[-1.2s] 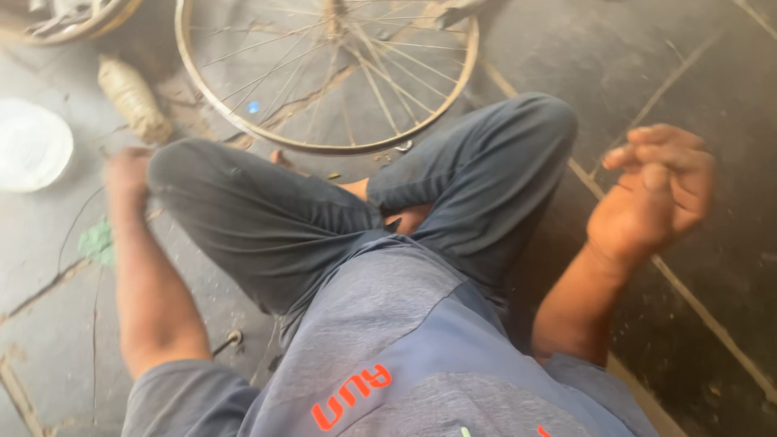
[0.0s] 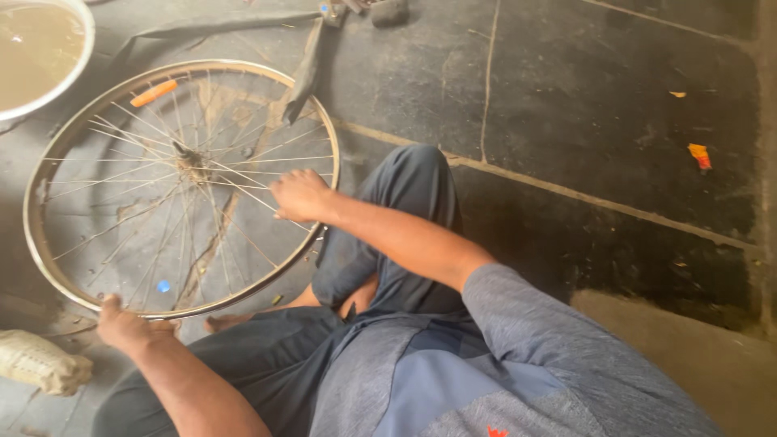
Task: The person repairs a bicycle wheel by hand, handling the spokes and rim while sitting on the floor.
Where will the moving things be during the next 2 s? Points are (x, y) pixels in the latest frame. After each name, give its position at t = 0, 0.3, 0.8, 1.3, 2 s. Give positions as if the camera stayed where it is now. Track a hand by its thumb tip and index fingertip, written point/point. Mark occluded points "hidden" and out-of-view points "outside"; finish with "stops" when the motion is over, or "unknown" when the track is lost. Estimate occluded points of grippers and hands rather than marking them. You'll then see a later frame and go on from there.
spoked bicycle wheel with orange reflector: (185, 182) (193, 174) (285, 122) (519, 48) (437, 124)
left hand: (112, 295)/(121, 289) (133, 286)/(141, 293) (166, 239)/(185, 230) (337, 143)/(344, 125) outside
right hand: (278, 219)/(282, 191) (288, 212)/(295, 189) (372, 117)/(387, 107) (596, 59)/(609, 75) (464, 158)/(469, 148)

